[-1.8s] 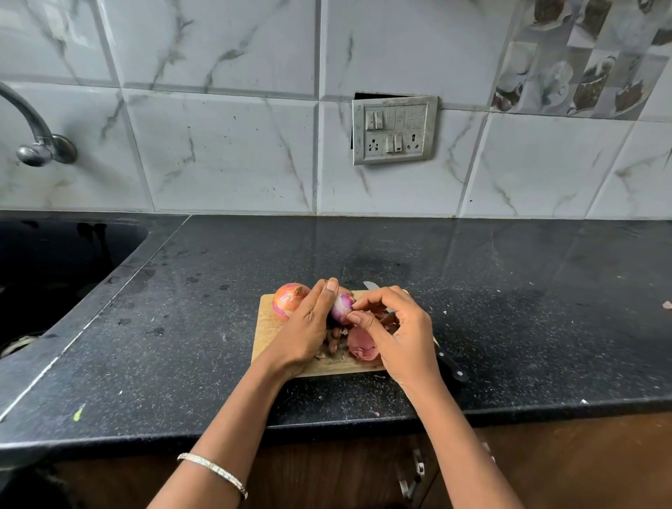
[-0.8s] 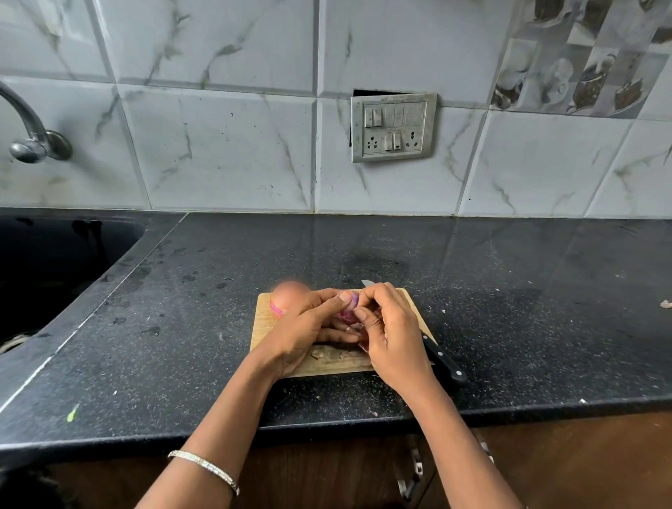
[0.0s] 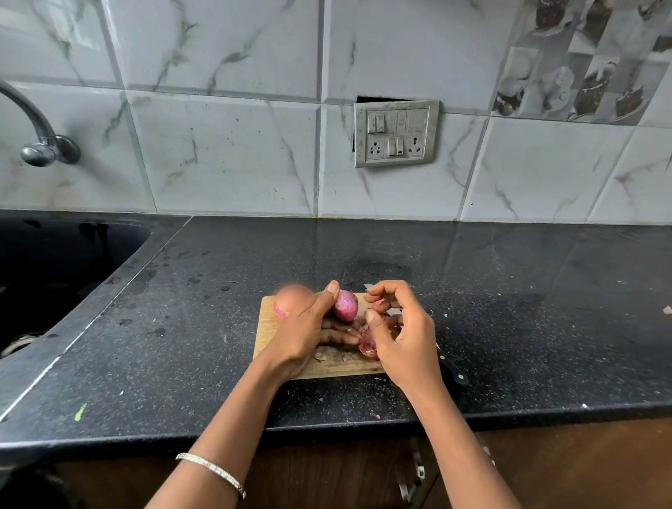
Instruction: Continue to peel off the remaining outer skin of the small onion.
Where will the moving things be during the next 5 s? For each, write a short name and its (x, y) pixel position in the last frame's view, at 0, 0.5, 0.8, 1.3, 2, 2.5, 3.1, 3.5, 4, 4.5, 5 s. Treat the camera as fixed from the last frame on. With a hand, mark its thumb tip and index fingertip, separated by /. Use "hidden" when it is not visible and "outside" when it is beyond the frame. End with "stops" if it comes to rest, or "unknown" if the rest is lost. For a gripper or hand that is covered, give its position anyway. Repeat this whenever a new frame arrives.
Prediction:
left hand: (338, 282)/(361, 310) (333, 279)/(352, 307) (336, 282)/(348, 304) (347, 299)/(345, 297) (353, 304)/(344, 300) (355, 307)/(343, 303) (346, 292)/(348, 302) (342, 286)/(346, 301) (332, 288)/(349, 298) (338, 295)/(348, 292) (350, 299)/(347, 298)
right hand: (370, 311)/(369, 296) (363, 312)/(364, 312) (358, 314)/(360, 308) (354, 316)/(361, 311) (361, 314)/(365, 308) (360, 315)/(364, 312) (357, 313)/(361, 317) (366, 305)/(371, 313) (381, 303)/(383, 300) (361, 309)/(360, 304) (366, 312)/(364, 300)

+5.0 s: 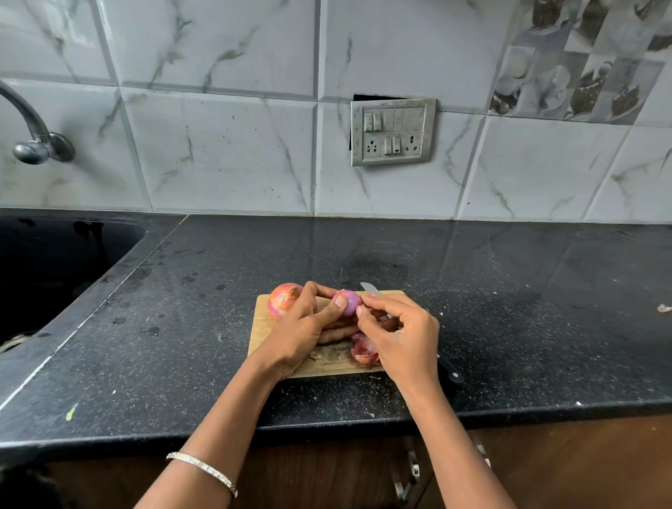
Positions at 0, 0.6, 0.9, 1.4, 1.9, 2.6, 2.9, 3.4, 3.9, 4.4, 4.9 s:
left hand: (345, 298)/(343, 297) (345, 298)/(342, 297) (346, 298)/(343, 297) (346, 298)/(345, 297) (349, 303)/(342, 296) (340, 295)/(347, 296) (345, 298)/(343, 293) (356, 307)/(344, 296) (337, 289)/(354, 301) (331, 286)/(353, 304) (340, 287)/(342, 299)
right hand: (361, 310)/(359, 298) (362, 308)/(363, 295) (366, 309)/(364, 296) (368, 308)/(364, 296) (368, 308)/(368, 307) (373, 304)/(370, 302) (366, 310)/(365, 299) (366, 313)/(368, 313) (367, 311)/(365, 310) (380, 306)/(377, 304) (368, 306)/(367, 288)

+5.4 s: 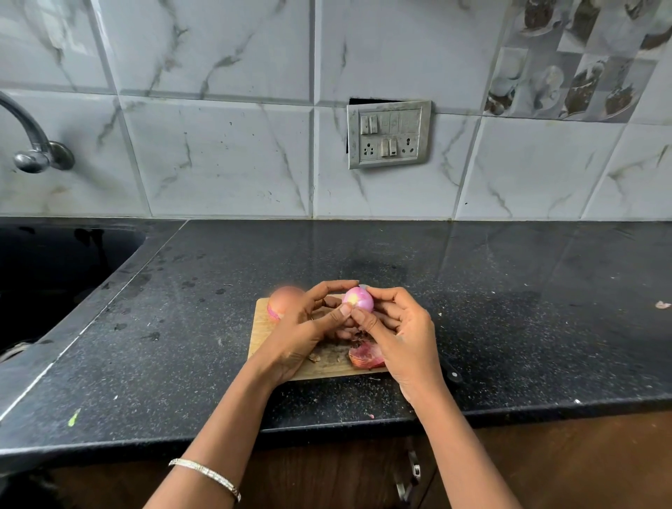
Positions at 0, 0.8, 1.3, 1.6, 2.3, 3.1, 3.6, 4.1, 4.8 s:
small purple onion: (358, 301) (355, 313) (354, 316) (357, 317) (346, 309) stops
left hand: (352, 307)/(359, 287) (352, 311)/(359, 294) (351, 309)/(361, 297) (353, 312)/(361, 299) (345, 301)/(344, 294) (343, 294)/(357, 302) (345, 294)/(365, 304) (348, 301)/(358, 301) (350, 309)/(350, 303)
right hand: (353, 312)/(367, 293) (374, 304)/(371, 302) (372, 307)/(369, 306) (383, 306)/(379, 306) (377, 309)/(373, 304) (367, 313)/(361, 297) (360, 310)/(362, 303) (361, 308)/(364, 309) (362, 313)/(363, 312)

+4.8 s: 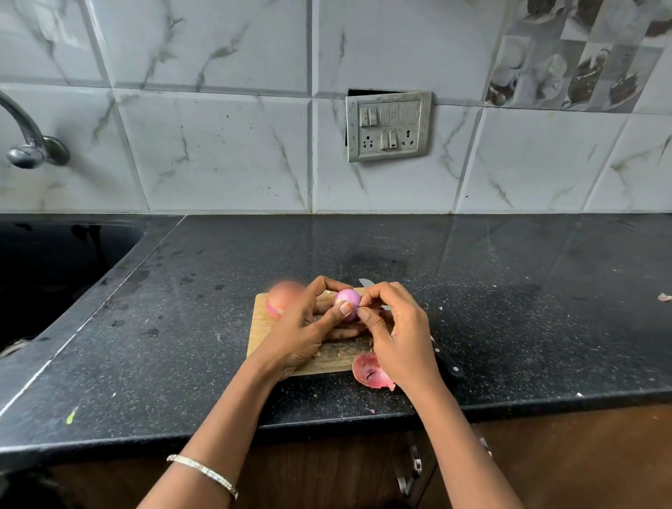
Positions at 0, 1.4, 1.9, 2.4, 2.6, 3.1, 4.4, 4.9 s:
small purple onion: (349, 304) (337, 300) (335, 299) (345, 306) (349, 309) (346, 313) (328, 295) (320, 289)
large pink piece of onion skin: (372, 370) (372, 370) (372, 370) (372, 370) (372, 370) (372, 370) (372, 370) (355, 381)
left hand: (350, 304)/(350, 298) (326, 274)/(344, 324) (324, 274)/(342, 326) (339, 280)/(355, 323) (344, 287)/(354, 315) (344, 285)/(346, 344) (313, 268)/(350, 302) (300, 267)/(338, 290)
right hand: (362, 308)/(363, 307) (376, 296)/(376, 299) (370, 296)/(360, 293) (352, 305)/(356, 301) (355, 306)/(358, 306) (350, 306)/(353, 315) (344, 317)/(345, 309) (341, 378)/(347, 352)

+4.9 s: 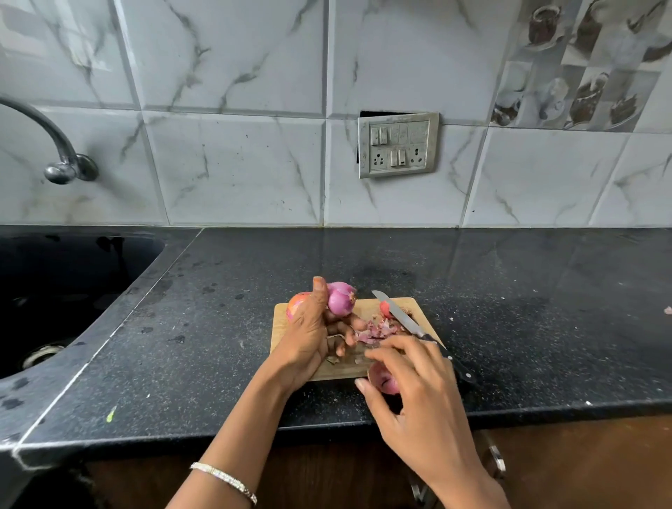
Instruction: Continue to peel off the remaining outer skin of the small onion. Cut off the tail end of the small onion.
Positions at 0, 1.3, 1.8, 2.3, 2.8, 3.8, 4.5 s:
small purple onion: (339, 298) (282, 335) (300, 340) (342, 332) stops
black-handled knife: (427, 338) (427, 338) (419, 330) (430, 316) (384, 336) (377, 348) (371, 348)
large pink piece of onion skin: (384, 379) (413, 344) stops
left hand: (321, 278)/(356, 300) (294, 352)/(277, 318) (309, 358)/(302, 326) (349, 346)/(346, 314) (353, 343)/(352, 318) (354, 339)/(349, 308) (355, 343)/(352, 313)
right hand: (361, 382)/(366, 358) (346, 348)/(349, 313) (408, 329)/(419, 318) (445, 340)/(451, 317) (389, 354)/(392, 320) (384, 362)/(375, 333) (377, 364)/(374, 326)

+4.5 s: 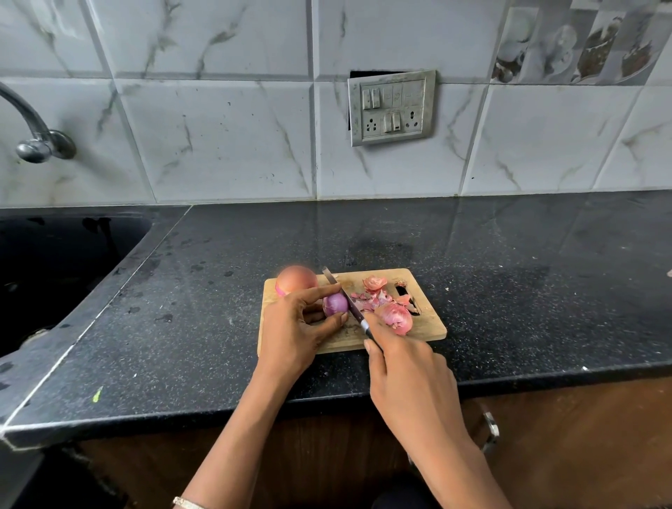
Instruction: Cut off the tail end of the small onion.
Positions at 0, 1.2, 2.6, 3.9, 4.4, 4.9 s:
small purple onion: (335, 304) (334, 307) (328, 304) (320, 303) stops
black-handled knife: (362, 321) (374, 322) (349, 271) (344, 315) (346, 324) (345, 333)
left hand: (346, 317)/(342, 286) (344, 324)/(339, 293) (327, 297)/(336, 280) (317, 291)/(318, 290) (316, 290)/(317, 287) (312, 289)/(312, 287)
right hand: (366, 337)/(363, 299) (378, 335)/(376, 298) (337, 299)/(340, 303) (344, 329)/(341, 317) (348, 336)/(346, 319) (344, 344)/(341, 329)

